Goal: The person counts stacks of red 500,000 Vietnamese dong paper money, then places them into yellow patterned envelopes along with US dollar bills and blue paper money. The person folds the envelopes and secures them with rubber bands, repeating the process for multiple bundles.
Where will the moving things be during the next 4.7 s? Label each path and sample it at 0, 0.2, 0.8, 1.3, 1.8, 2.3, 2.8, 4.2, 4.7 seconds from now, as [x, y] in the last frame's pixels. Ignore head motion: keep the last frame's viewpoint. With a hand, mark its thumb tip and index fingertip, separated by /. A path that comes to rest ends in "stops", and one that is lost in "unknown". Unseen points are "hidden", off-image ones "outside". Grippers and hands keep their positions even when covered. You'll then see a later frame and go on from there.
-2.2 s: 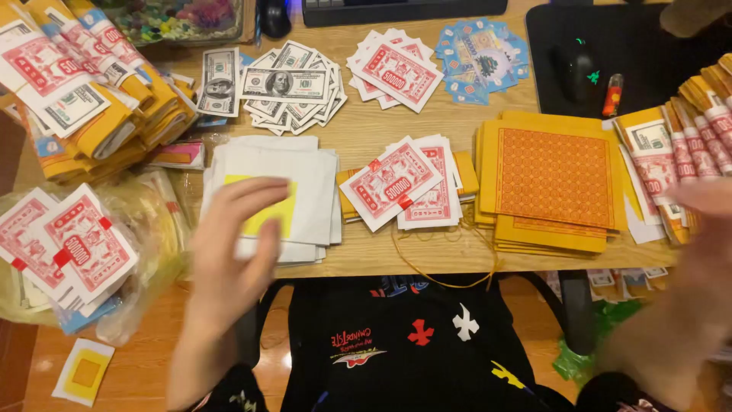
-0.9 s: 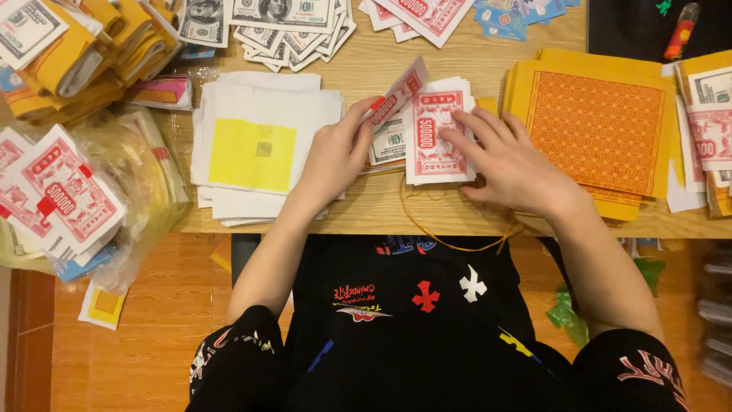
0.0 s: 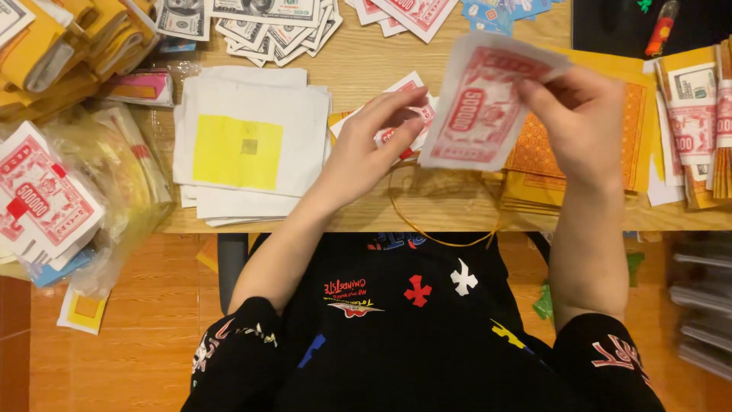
red 500000 note stack with red band: [395, 114] [395, 114] [395, 114] [395, 114] [395, 114] [395, 114] [395, 114] [352, 54] [338, 112]
loose stack of red 500000 notes: [486, 103] [460, 105] [458, 114] [458, 122] [460, 128] [459, 121] [455, 126] [471, 113] [423, 126]
left hand: [418, 123]/[426, 93] [423, 103]/[429, 107] [427, 104]/[437, 106] [429, 111]/[443, 110] [438, 123]/[450, 115] [423, 111]/[432, 98] [427, 110]/[431, 106] [327, 83]/[335, 67] [338, 95]/[346, 88]
right hand: [521, 84]/[518, 72] [488, 91]/[488, 79] [471, 94]/[476, 75] [469, 97]/[470, 79] [464, 100]/[467, 81] [466, 98]/[468, 77] [466, 103]/[469, 81] [480, 97]/[482, 78] [576, 36]/[580, 24]

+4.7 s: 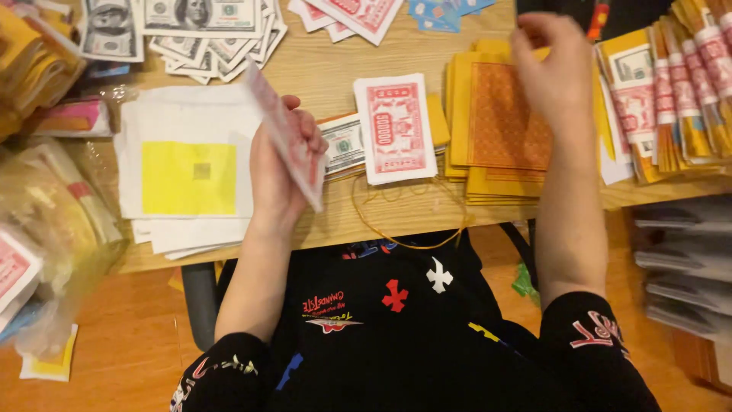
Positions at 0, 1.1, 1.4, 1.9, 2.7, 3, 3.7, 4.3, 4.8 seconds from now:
red 500000 note stack with red band: [286, 135] [244, 149] [292, 149] [333, 172] [330, 138] [317, 152] [315, 146] [315, 140] [349, 164]
red lighter: [598, 19] [389, 174] [369, 170] [323, 177] [303, 166] [303, 231] [332, 170] [319, 161] [344, 197]
left hand: [287, 113]/[295, 105] [233, 127]/[273, 98] [292, 132]/[325, 102] [345, 123]/[393, 102] [327, 120]/[356, 98] [349, 83]/[393, 81] [307, 99]/[348, 41] [261, 115]/[285, 39] [292, 119]/[346, 68]
right hand: [519, 31]/[521, 19] [385, 177]/[395, 167] [375, 176]/[369, 148] [346, 203]/[334, 197] [331, 171]/[323, 141] [339, 196]/[321, 193] [349, 171]/[341, 142] [328, 164]/[331, 143] [360, 184]/[349, 172]

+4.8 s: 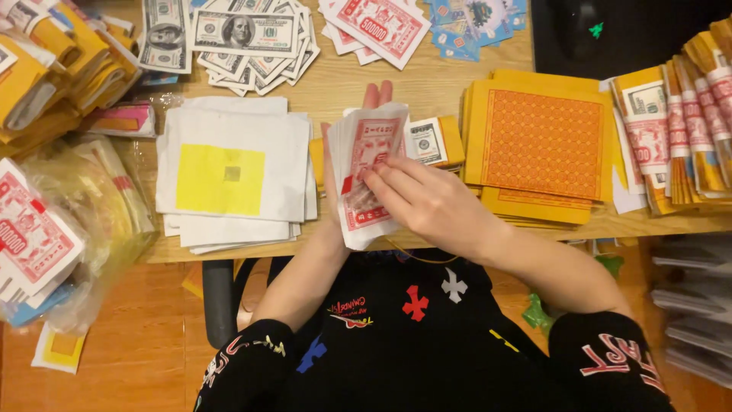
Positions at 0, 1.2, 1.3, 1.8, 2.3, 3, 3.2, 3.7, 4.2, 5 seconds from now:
red 500000 note stack with red band: [369, 169] [358, 155] [367, 158] [364, 163] [382, 174] [372, 135] [368, 134] [359, 140] [359, 148] [373, 116]
red lighter: [365, 192] [367, 183] [369, 177] [364, 181] [365, 177] [366, 172] [374, 165] [341, 177] [362, 187] [373, 161]
left hand: [320, 126]/[371, 84] [323, 118]/[374, 86] [317, 113]/[370, 76] [333, 123]/[370, 84] [368, 121]/[402, 128] [305, 114]/[405, 104] [303, 114]/[401, 122] [355, 57]/[429, 64] [360, 111]/[410, 108] [334, 105]/[386, 103]
right hand: [378, 188]/[369, 176] [377, 183]/[365, 167] [377, 184]/[368, 175] [373, 194]/[365, 173] [385, 187]/[368, 178] [373, 175]/[377, 164] [376, 178]/[380, 157] [355, 183]/[352, 171] [369, 184]/[361, 171] [378, 156]/[373, 146]

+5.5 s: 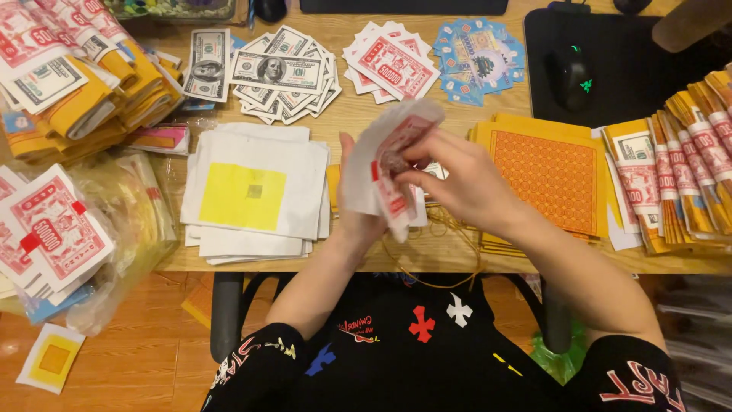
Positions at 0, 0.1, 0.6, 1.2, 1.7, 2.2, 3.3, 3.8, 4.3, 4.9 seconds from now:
red 500000 note stack with red band: [389, 164] [376, 164] [375, 160] [365, 157] [368, 165] [366, 168] [399, 123] [425, 119] [468, 121] [488, 125]
red lighter: [397, 167] [381, 180] [378, 177] [376, 180] [379, 197] [382, 193] [634, 64] [610, 97] stops
left hand: [344, 143]/[400, 122] [354, 129]/[408, 129] [343, 132]/[398, 127] [312, 170]/[358, 161] [306, 176]/[353, 160] [326, 140]/[381, 117] [377, 141]/[371, 133] [400, 137]/[396, 139] [378, 131]/[382, 120] [374, 129]/[382, 135]
right hand: [401, 173]/[403, 159] [396, 179]/[390, 168] [386, 183]/[387, 173] [385, 182]/[383, 176] [387, 194]/[381, 188] [381, 197]/[386, 178] [627, 64]/[618, 68] [553, 92]/[522, 86] [469, 133]/[489, 100] [490, 129]/[508, 105]

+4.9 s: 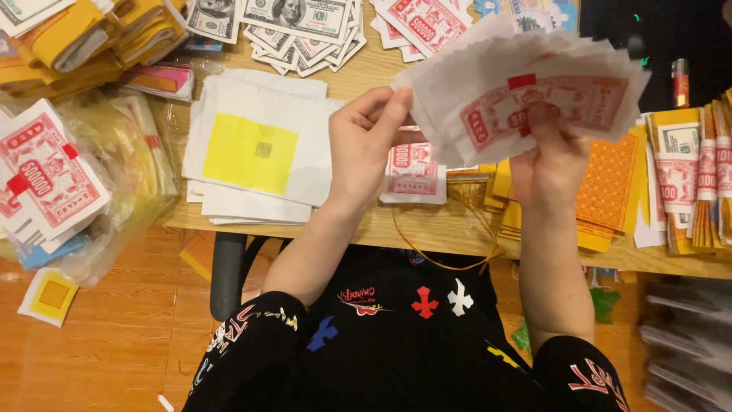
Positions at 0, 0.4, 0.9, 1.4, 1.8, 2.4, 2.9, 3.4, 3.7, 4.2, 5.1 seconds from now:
red 500000 note stack with red band: [532, 101] [602, 83] [648, 90] [638, 95] [639, 96] [631, 88] [583, 95] [487, 120] [565, 104] [603, 107] [468, 181]
loose stack of red 500000 notes: [413, 164] [413, 164] [413, 164] [413, 164] [413, 164] [413, 164] [413, 164] [413, 164] [413, 164] [413, 164] [402, 87]
thin batch of red 500000 notes: hidden [439, 85] [416, 85] [424, 136] [420, 142] [421, 137] [417, 138] [417, 138] [417, 138] [418, 144] [403, 79]
left hand: [408, 93]/[415, 102] [388, 84]/[389, 83] [377, 103]/[359, 81] [407, 162]/[414, 149] [451, 239]/[467, 230] [406, 180]/[422, 155] [444, 188]/[432, 126] [441, 138]/[433, 127] [402, 114]/[406, 100] [403, 120]/[390, 115] [385, 95]/[383, 81]
right hand: [534, 106]/[560, 79] [584, 98]/[605, 67] [649, 100]/[653, 83] [642, 102]/[646, 87] [642, 104]/[657, 94] [637, 93]/[654, 76] [573, 106]/[594, 84] [490, 123]/[516, 100] [542, 119]/[562, 99] [585, 121]/[607, 102] [459, 185]/[475, 126]

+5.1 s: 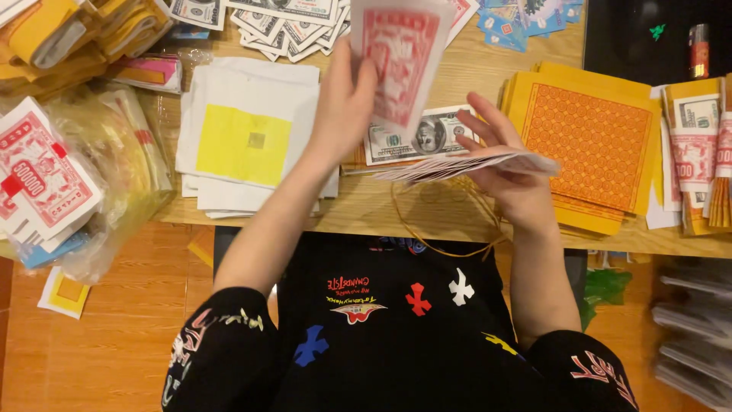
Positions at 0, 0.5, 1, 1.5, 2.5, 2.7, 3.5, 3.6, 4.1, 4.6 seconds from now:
red 500000 note stack with red band: [469, 167] [499, 137] [575, 85] [573, 88] [581, 102] [571, 118] [595, 59] [561, 56] [569, 52] [619, 52]
loose stack of red 500000 notes: [395, 69] outside hidden hidden hidden hidden hidden hidden hidden hidden
thin batch of red 500000 notes: [397, 59] outside outside outside outside outside outside outside outside hidden
thin batch of red 500000 notes: hidden hidden hidden hidden [529, 60] [539, 73] [484, 92] [473, 110] [471, 85] outside
left hand: [380, 78]/[377, 63] outside [492, 50]/[505, 13] [499, 52]/[511, 55] [501, 86]/[520, 61] [498, 90]/[525, 59] [464, 98]/[473, 78] [470, 113]/[484, 94] [443, 89]/[447, 76] outside
right hand: [459, 172]/[476, 107] [499, 140]/[514, 116] [559, 101]/[579, 69] [558, 103]/[578, 68] [558, 121]/[580, 82] [547, 134]/[567, 97] [590, 72]/[631, 70] [561, 63]/[602, 59] [564, 58]/[591, 50] [611, 63]/[648, 57]

